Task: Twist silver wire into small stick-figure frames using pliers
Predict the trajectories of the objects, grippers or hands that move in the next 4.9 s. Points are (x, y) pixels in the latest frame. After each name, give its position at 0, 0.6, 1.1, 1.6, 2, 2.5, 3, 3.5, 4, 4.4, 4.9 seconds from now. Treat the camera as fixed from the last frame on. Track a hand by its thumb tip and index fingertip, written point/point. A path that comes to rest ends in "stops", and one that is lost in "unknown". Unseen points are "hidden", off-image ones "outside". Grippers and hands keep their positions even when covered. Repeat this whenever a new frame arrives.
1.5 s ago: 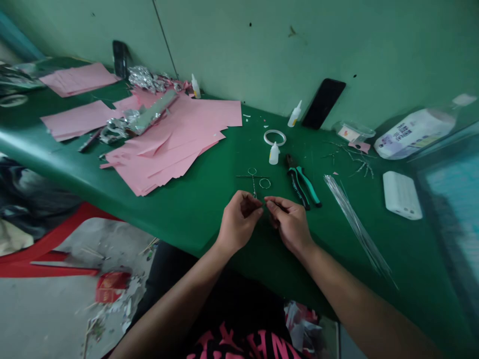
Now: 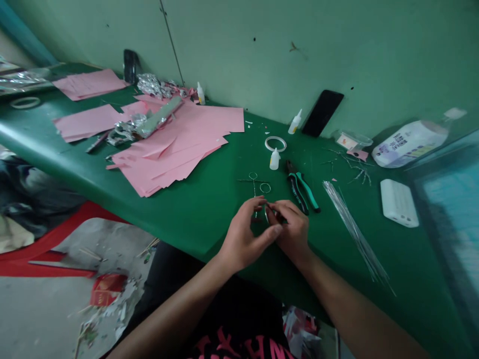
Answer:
silver wire loop: (266, 213) (279, 212) (282, 211) (265, 201) (267, 196) (228, 182) (217, 189) (229, 216) (230, 216) (230, 215) (231, 211)
green and black pliers: (299, 185) (299, 185) (299, 185) (299, 185) (299, 185) (293, 179) (289, 205) (264, 224) (251, 231) (253, 230) (265, 231)
left hand: (277, 225)/(268, 200) (276, 230)/(276, 202) (271, 223)/(275, 208) (259, 207)/(262, 206) (261, 210)/(263, 214) (232, 197)/(234, 208) (209, 194)/(215, 198) (211, 208)/(213, 206) (212, 209)/(215, 206) (214, 208)/(217, 204) (220, 210)/(223, 221)
right hand: (269, 209)/(263, 207) (269, 206)/(263, 207) (271, 203)/(268, 202) (270, 203)/(265, 202) (274, 200)/(271, 196) (284, 186)/(298, 179) (281, 216)/(277, 215) (272, 258)/(260, 237) (258, 266)/(243, 234) (259, 263)/(248, 233) (268, 261)/(258, 239)

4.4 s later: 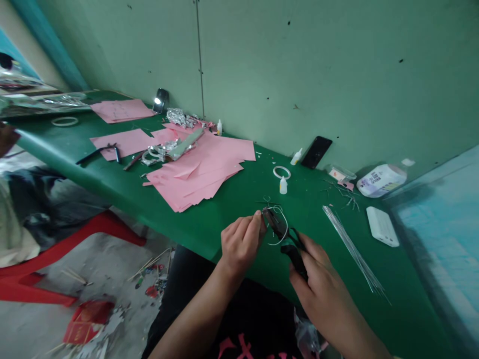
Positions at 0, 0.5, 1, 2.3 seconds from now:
silver wire loop: (275, 225) (273, 223) (266, 215) (260, 209)
green and black pliers: (287, 239) (295, 240) (298, 239) (297, 243)
left hand: (261, 220)/(265, 217) (266, 222)/(266, 231) (266, 221)/(265, 233) (267, 224)/(259, 236)
right hand: (294, 265)/(282, 242) (301, 263)/(289, 247) (302, 259)/(294, 246) (303, 265)/(295, 250)

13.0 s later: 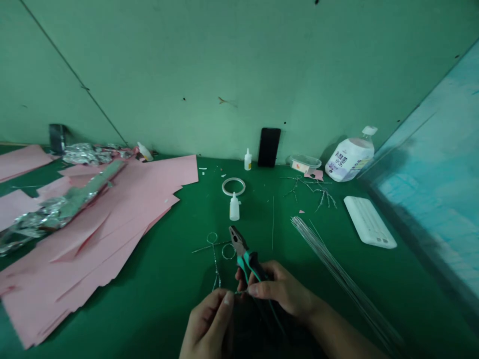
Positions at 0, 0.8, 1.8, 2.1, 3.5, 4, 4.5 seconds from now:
silver wire loop: (239, 295) (217, 298) (193, 243) (188, 244) (192, 241) (187, 242) (192, 237)
green and black pliers: (249, 262) (246, 280) (243, 290) (241, 293) (240, 289) (236, 289) (241, 283)
right hand: (247, 291)/(248, 295) (252, 297)/(248, 305) (261, 343)/(227, 300) (266, 345)/(227, 311) (248, 327)/(224, 298) (243, 338)/(227, 317) (244, 336)/(233, 325)

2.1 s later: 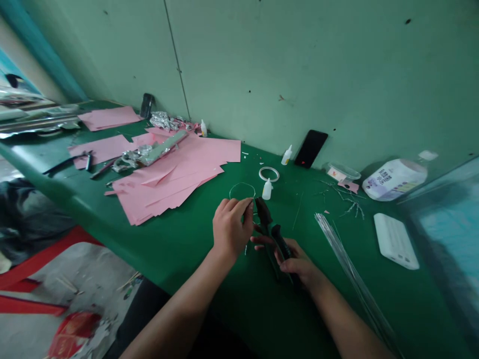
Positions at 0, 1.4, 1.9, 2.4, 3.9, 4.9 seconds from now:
silver wire loop: (242, 193) (245, 193) (242, 192) (246, 190) (213, 99) (215, 106)
green and black pliers: (272, 235) (269, 236) (267, 234) (271, 232) (270, 136) (268, 146)
left hand: (252, 206)/(255, 201) (248, 210)/(254, 202) (251, 202)/(250, 200) (254, 203)/(255, 194) (221, 102)/(220, 102) (224, 112)/(230, 107)
right hand: (283, 268)/(260, 242) (270, 259)/(256, 237) (266, 262)/(257, 248) (268, 261)/(261, 253) (274, 162)/(266, 131) (279, 163)/(269, 155)

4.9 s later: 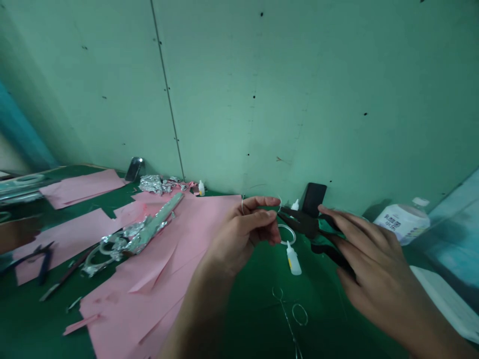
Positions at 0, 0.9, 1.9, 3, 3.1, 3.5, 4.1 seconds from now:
green and black pliers: (314, 230) (316, 229) (311, 230) (302, 239) (302, 239) (300, 242) (303, 240)
left hand: (276, 212)/(280, 205) (275, 213)/(282, 205) (272, 209)/(275, 199) (264, 218)/(268, 202) (263, 219)/(268, 203) (266, 221)/(274, 208) (274, 206)/(278, 221)
right hand: (342, 257)/(320, 243) (344, 260)/(322, 244) (337, 256)/(319, 242) (339, 256)/(315, 247) (340, 256)/(313, 247) (336, 260)/(309, 250) (325, 261)/(306, 246)

